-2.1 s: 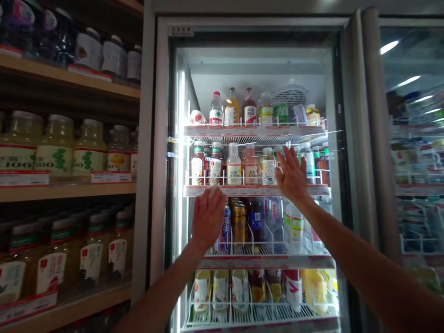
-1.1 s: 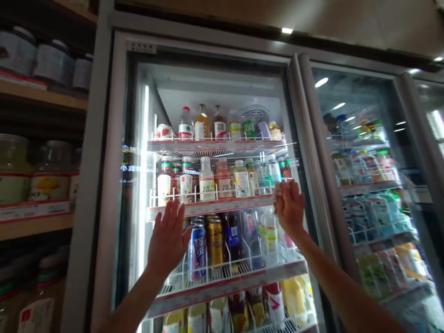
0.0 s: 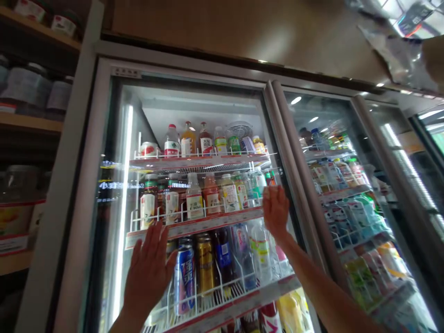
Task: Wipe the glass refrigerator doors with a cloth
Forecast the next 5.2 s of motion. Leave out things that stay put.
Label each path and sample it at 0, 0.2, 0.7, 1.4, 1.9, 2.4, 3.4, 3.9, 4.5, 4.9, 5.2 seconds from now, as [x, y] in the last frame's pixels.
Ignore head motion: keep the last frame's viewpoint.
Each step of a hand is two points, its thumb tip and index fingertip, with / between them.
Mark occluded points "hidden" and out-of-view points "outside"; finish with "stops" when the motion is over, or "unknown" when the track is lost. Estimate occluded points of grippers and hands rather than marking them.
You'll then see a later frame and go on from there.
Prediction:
small pale wiping cloth: [267, 195] [233, 206] [216, 192] [234, 170] [226, 169] [209, 172] [245, 196] [256, 220] [253, 225] [236, 221] [228, 230]
right hand: [260, 200]/[261, 187] [238, 215]/[235, 200] [224, 201]/[219, 187] [234, 181]/[230, 169] [226, 176]/[223, 164] [211, 179]/[205, 167] [241, 209]/[236, 195] [247, 223]/[245, 207] [252, 228]/[252, 212] [234, 231]/[231, 214] [224, 241]/[217, 225]

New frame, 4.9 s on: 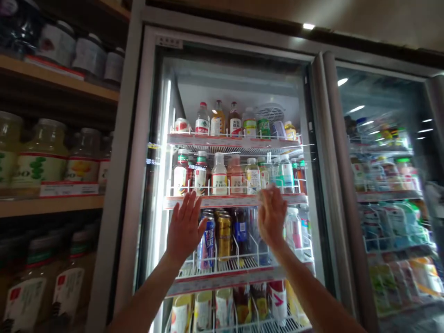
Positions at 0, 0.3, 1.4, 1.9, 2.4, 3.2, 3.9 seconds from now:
small pale wiping cloth: [264, 201] [255, 207] [240, 223] [266, 221] [291, 218] [320, 212] hidden
left hand: [205, 218]/[201, 198] [205, 218]/[201, 198] [203, 227]/[198, 206] [211, 234]/[205, 214] [223, 245]/[219, 223] [221, 257]/[220, 229] [307, 254]/[298, 228]
right hand: [260, 210]/[259, 194] [250, 216]/[245, 201] [237, 233]/[228, 218] unknown

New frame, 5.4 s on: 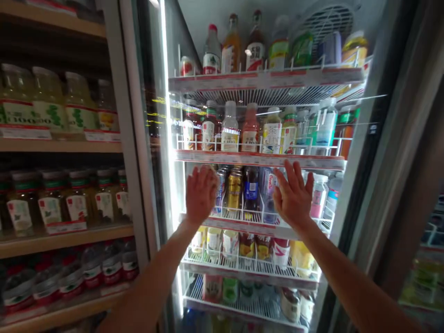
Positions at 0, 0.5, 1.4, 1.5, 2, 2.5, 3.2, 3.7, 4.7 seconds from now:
small pale wiping cloth: [211, 176] [182, 185] [188, 188] [188, 189] [184, 160] [209, 161] hidden hidden hidden
left hand: [216, 189]/[215, 172] [196, 197]/[196, 184] [211, 218]/[219, 210] [194, 198]/[193, 185] [197, 173]/[192, 155] [216, 177]/[216, 160] [235, 172]/[242, 157] [271, 179]/[280, 163] [312, 191]/[333, 178]
right hand: [274, 187]/[275, 168] [276, 187]/[275, 169] [276, 194]/[276, 176] [276, 194]/[276, 176] [277, 194]/[277, 177] [277, 194]/[276, 177] [278, 194]/[276, 176] [313, 206]/[318, 185] [366, 222]/[383, 201]

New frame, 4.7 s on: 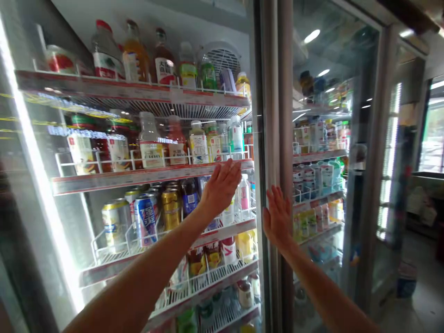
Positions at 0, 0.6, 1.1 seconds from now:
left hand: [234, 194]/[245, 180] [201, 212]/[213, 201] [133, 193]/[136, 172]

